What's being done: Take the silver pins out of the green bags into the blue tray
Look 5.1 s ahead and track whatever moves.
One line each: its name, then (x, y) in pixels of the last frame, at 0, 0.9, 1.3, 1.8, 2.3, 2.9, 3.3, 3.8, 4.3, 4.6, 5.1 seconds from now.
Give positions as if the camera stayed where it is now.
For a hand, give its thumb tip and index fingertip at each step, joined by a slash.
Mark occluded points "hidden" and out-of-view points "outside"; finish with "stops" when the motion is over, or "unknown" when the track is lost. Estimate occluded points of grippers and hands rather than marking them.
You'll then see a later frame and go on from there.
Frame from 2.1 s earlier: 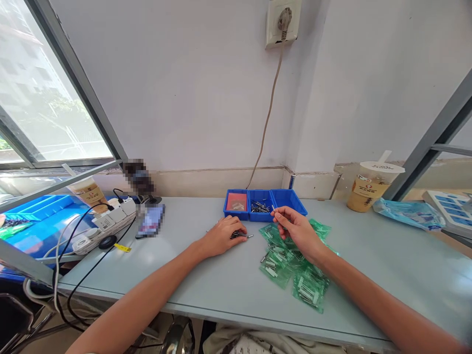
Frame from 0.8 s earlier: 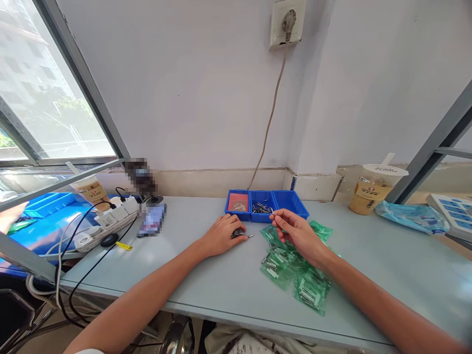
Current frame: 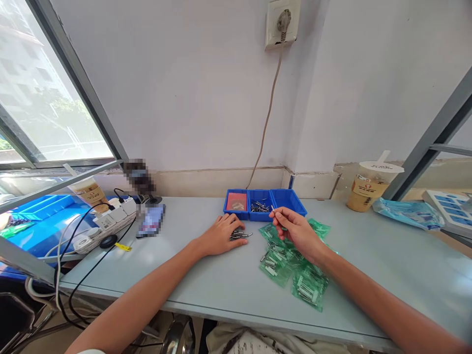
left hand: (249, 242)/(246, 231) (248, 236)/(248, 235) (248, 236)/(247, 235) (248, 236)/(247, 235) (248, 237)/(247, 236) (248, 237)/(247, 236) (249, 237)/(247, 236) stops
right hand: (275, 211)/(272, 218) (271, 213)/(270, 220) (269, 213)/(275, 224) (271, 210)/(276, 221) (272, 211)/(274, 219) (271, 212)/(275, 219) (272, 212)/(276, 220) (272, 210)/(272, 216) (260, 237)/(259, 239) (260, 238)/(260, 242) (262, 232)/(263, 236)

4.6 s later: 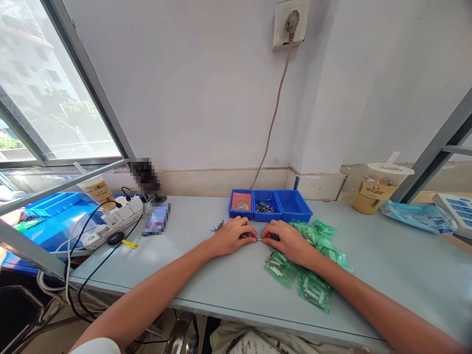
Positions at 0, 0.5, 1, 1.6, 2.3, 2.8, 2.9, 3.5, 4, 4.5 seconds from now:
silver pin: (260, 240) (262, 235) (266, 228) (276, 216) (277, 215) (273, 212) (273, 210) (275, 212) (277, 211) (274, 218)
right hand: (265, 239)/(265, 242) (267, 232)/(267, 236) (273, 225)/(275, 228) (274, 215)/(278, 219) (277, 213)/(279, 219) (277, 213)/(275, 215) (277, 213)/(274, 213) (274, 215)/(276, 219) (277, 213)/(277, 219) (272, 219)/(279, 221)

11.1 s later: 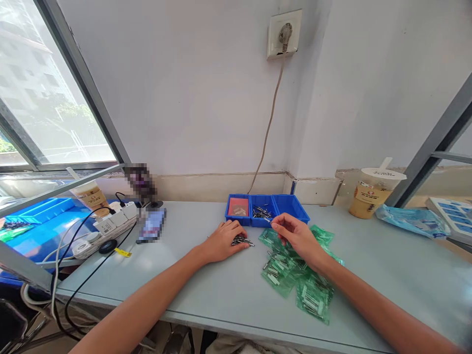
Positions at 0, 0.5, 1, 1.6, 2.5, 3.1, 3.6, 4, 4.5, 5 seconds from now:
silver pin: (251, 245) (251, 245) (251, 245) (251, 245) (253, 246) (255, 245) (255, 246) (257, 241) (264, 230) (271, 217)
right hand: (271, 222)/(274, 227) (274, 219)/(278, 229) (276, 218)/(278, 226) (261, 243)/(260, 246) (259, 248)/(252, 251) (260, 248)/(260, 249) (262, 245)/(263, 249) (265, 239)/(264, 243) (271, 229)/(265, 232) (273, 226)/(270, 217)

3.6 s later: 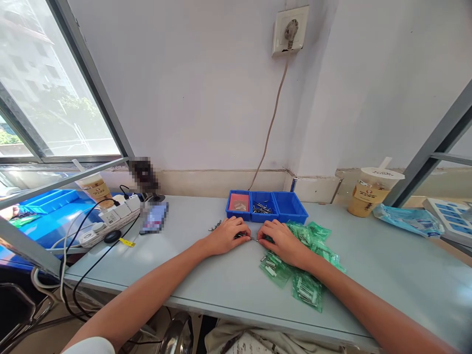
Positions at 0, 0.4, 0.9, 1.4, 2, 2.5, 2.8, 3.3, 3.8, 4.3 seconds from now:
silver pin: (254, 239) (256, 234) (263, 224) (270, 211) (265, 221) (264, 221) (266, 221) (267, 219) (268, 218) (265, 221)
right hand: (261, 238)/(261, 242) (264, 232)/(263, 237) (270, 223)/(264, 226) (272, 221)/(269, 212) (268, 222)/(264, 221) (269, 220)/(264, 223) (270, 220)/(267, 224) (268, 221)/(271, 225) (269, 220)/(272, 224) (270, 220)/(266, 223)

